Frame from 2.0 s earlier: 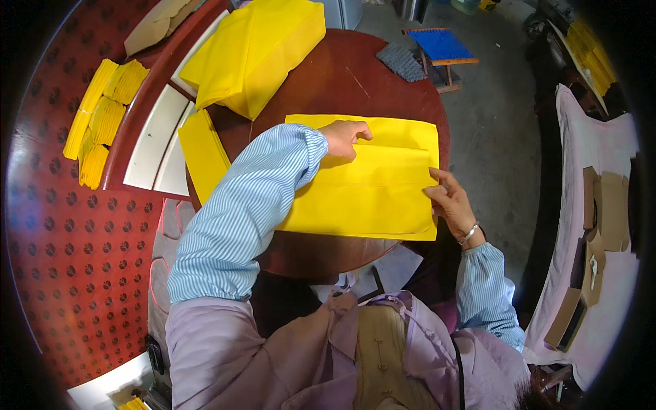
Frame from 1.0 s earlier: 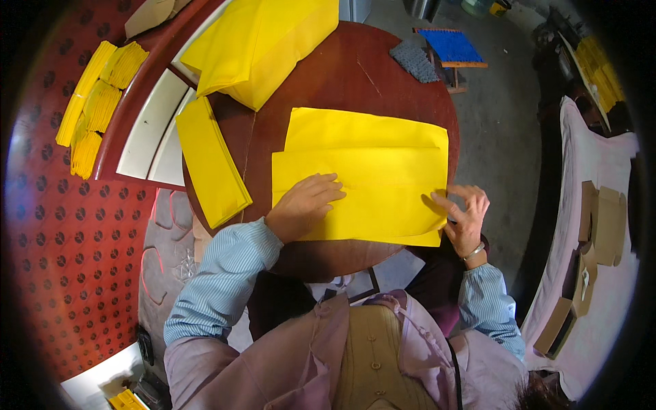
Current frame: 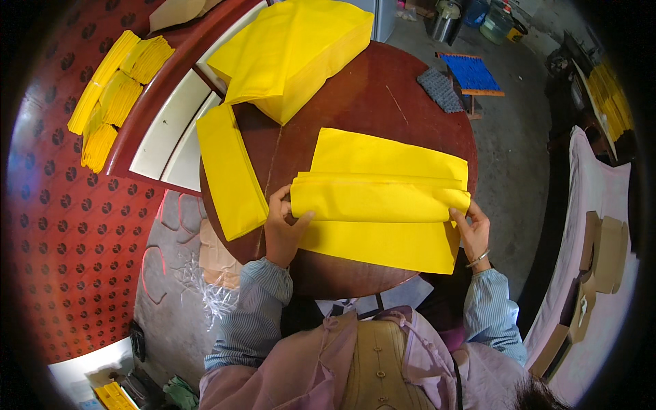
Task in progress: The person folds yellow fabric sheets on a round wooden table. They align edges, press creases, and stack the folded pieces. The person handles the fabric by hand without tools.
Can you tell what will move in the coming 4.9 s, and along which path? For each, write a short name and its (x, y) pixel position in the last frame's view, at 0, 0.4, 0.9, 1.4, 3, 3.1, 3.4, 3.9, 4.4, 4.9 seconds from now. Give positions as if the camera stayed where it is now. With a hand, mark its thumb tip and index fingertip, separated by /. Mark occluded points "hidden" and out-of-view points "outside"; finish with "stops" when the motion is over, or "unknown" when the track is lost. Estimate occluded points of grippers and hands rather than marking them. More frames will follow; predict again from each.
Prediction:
left hand: (314, 215)/(292, 185) (314, 216)/(289, 182) (308, 206)/(284, 183) (309, 210)/(289, 185) (354, 209)/(353, 177) (363, 208)/(361, 177) (369, 207)/(362, 175) (362, 199)/(360, 173) (351, 201)/(346, 197) (339, 200)/(335, 197)
right hand: (453, 210)/(453, 201) (455, 208)/(462, 191) (460, 204)/(470, 187) (448, 211)/(466, 187) (459, 202)/(466, 181) (462, 203)/(469, 180) (387, 208)/(392, 178) (374, 205)/(373, 187) (386, 211)/(388, 208) (385, 215)/(388, 209)

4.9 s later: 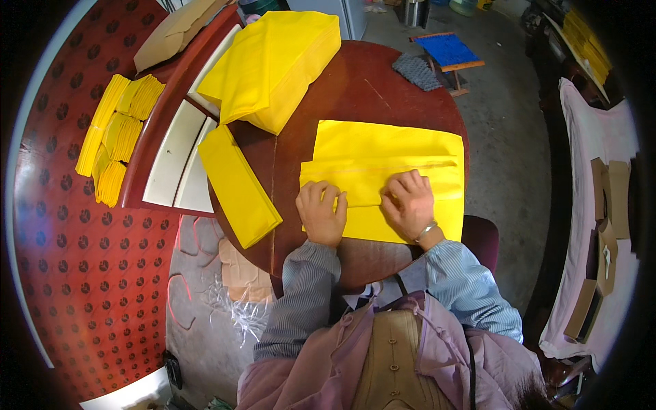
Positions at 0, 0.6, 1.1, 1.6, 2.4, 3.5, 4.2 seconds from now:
left hand: (340, 193)/(336, 191) (335, 208)/(334, 201) (332, 204)/(328, 200) (345, 206)/(355, 199) (340, 206)/(339, 192) (373, 194)/(366, 165) (377, 197)/(354, 163)
right hand: (386, 198)/(387, 192) (424, 202)/(427, 198) (452, 191)/(455, 188) (374, 204)/(372, 194) (443, 197)/(447, 188) (455, 201)/(465, 182) (406, 182)/(424, 149)

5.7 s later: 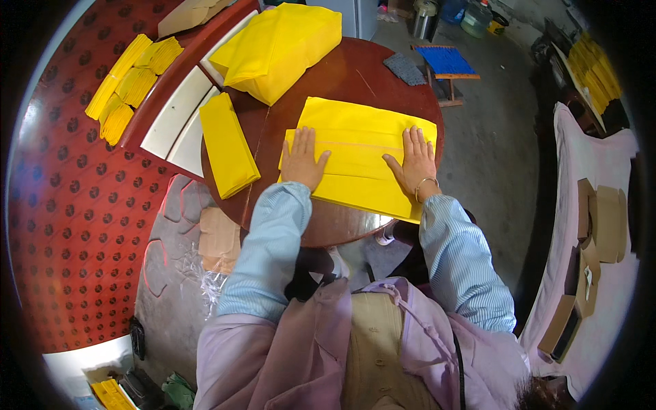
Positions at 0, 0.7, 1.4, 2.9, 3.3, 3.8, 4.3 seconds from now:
yellow fabric sheet with a pink stripe: (357, 154) (362, 189) (229, 134) (232, 145) (233, 145) (232, 145) (229, 141)
left hand: (328, 154)/(313, 130) (358, 189)/(358, 185) (212, 129)/(214, 120) (219, 168)/(210, 156) (226, 175)/(220, 165) (234, 186)/(225, 173) (257, 199)/(251, 172)

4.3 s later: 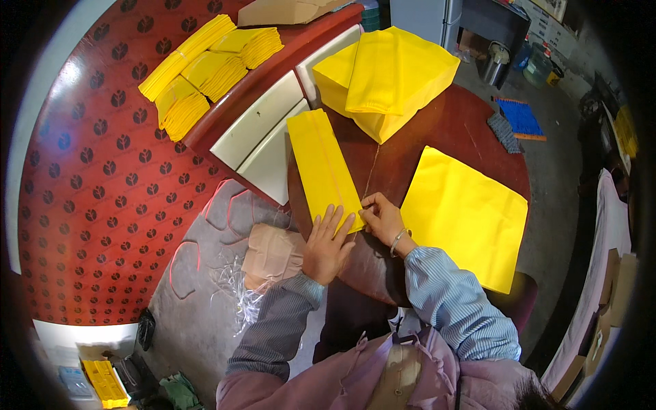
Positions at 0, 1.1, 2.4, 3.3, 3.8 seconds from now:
left hand: (350, 243)/(351, 215) (409, 257)/(415, 235) (436, 223)/(440, 214) (464, 266)/(473, 265) (461, 271)/(471, 270)
right hand: (359, 211)/(364, 204) (502, 167)/(504, 158) (501, 274)/(494, 264) (489, 280)/(490, 272) (486, 282)/(487, 276)

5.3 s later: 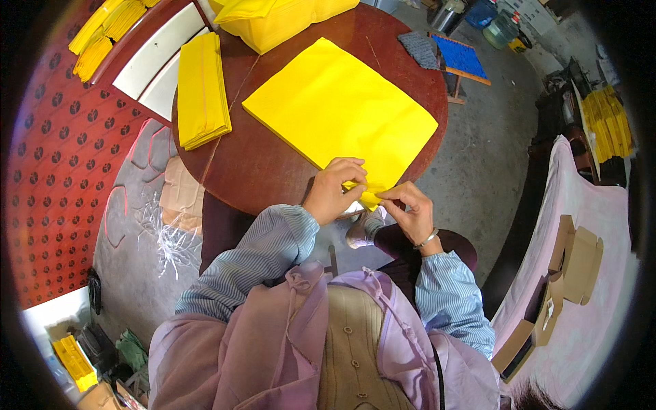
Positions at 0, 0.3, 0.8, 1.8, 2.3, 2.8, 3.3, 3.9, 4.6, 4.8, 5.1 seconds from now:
right hand: (381, 204)/(385, 197) (381, 201)/(385, 197) (380, 200)/(384, 195) (397, 179)/(398, 178) (415, 69)/(421, 58) (396, 211)/(397, 203) (382, 206)/(380, 198) (381, 201)/(385, 196) (378, 202)/(381, 198) (377, 200)/(381, 197) (379, 205)/(382, 200)

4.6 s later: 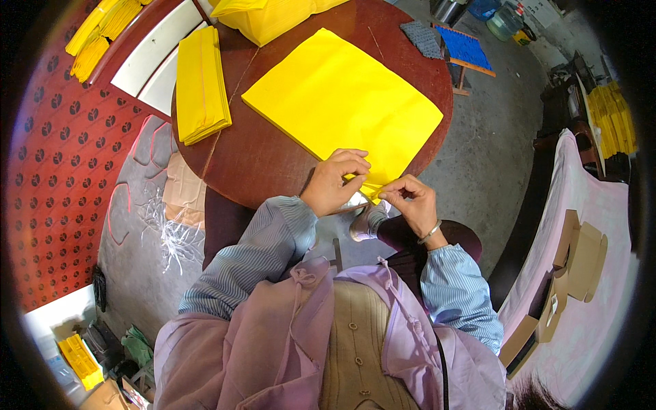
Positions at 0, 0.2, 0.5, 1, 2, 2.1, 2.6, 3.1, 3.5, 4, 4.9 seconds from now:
left hand: (360, 180)/(365, 174) (363, 185)/(367, 178) (364, 179)/(363, 173) (357, 185)/(365, 178) (363, 191)/(366, 182) (365, 191)/(367, 182) (365, 180)/(364, 174) (363, 183)/(366, 177) (366, 191)/(368, 182) (370, 199)/(373, 192) (364, 181)/(365, 174)
right hand: (382, 195)/(385, 191) (381, 193)/(385, 190) (384, 198)/(386, 193) (383, 195)/(386, 192) (383, 194)/(386, 190) (382, 194)/(386, 190) (384, 200)/(385, 192) (383, 197)/(386, 194) (383, 195)/(386, 192) (419, 59)/(427, 46) (386, 203)/(382, 194)

